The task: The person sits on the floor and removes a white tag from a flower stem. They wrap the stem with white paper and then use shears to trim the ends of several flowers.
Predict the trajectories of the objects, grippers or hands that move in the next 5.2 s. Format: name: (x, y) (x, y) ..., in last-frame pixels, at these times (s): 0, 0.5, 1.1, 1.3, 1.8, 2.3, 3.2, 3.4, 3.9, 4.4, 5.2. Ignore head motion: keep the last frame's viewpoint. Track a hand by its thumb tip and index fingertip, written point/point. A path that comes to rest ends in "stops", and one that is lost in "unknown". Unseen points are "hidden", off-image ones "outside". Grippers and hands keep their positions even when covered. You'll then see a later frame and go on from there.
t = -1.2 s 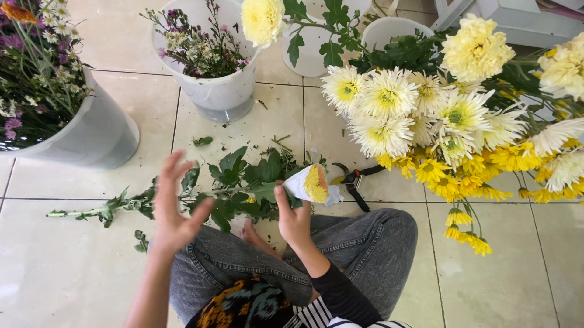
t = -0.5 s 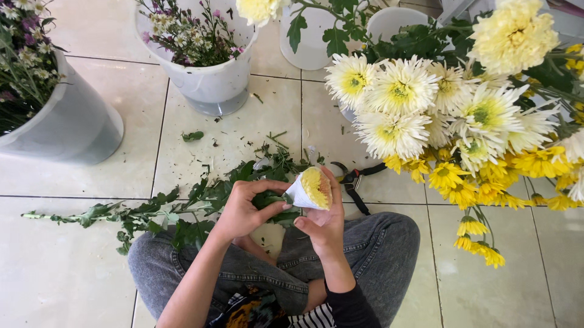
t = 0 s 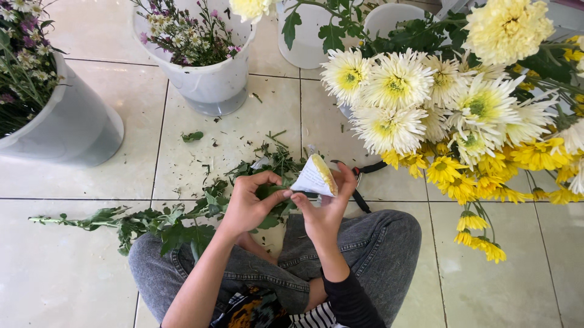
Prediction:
yellow chrysanthemum with long leafy stem: (203, 211) (199, 220) (198, 223) (199, 222) (199, 221) (200, 220) (198, 217) (198, 215) (200, 216) (200, 214) (202, 221)
left hand: (288, 193)/(284, 193) (288, 188)/(284, 190) (288, 188)/(286, 186) (295, 190)/(291, 191) (297, 184)/(288, 197) (298, 178)/(287, 178) (295, 180)/(290, 177) (298, 183)/(294, 176) (300, 179)/(295, 178) (303, 182)/(298, 181) (303, 176)/(297, 174)
right hand: (295, 192)/(337, 171) (321, 189)/(332, 190) (322, 185)/(325, 189) (326, 182)/(326, 191) (324, 182)/(323, 191) (323, 186)/(320, 191) (310, 187)/(328, 190) (311, 190)/(330, 192) (311, 193)/(334, 197) (313, 191)/(333, 195) (308, 210)/(329, 214)

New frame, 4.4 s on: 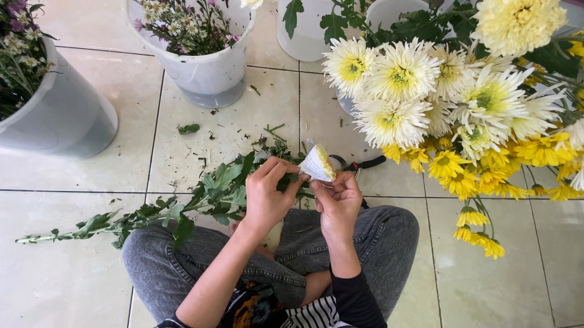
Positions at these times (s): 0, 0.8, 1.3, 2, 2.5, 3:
white paper cone wrapper: (315, 165) (315, 160) (321, 179) (317, 169) (321, 177) (320, 172)
left hand: (304, 172)/(299, 171) (304, 166)/(298, 163) (292, 196)/(302, 169) (286, 176)/(284, 157) (295, 183)/(289, 158) (292, 181)/(289, 161)
right hand: (314, 182)/(334, 186) (309, 200)/(330, 204) (322, 174)/(323, 175) (329, 194)/(327, 192) (311, 186)/(311, 194) (318, 183)/(313, 193)

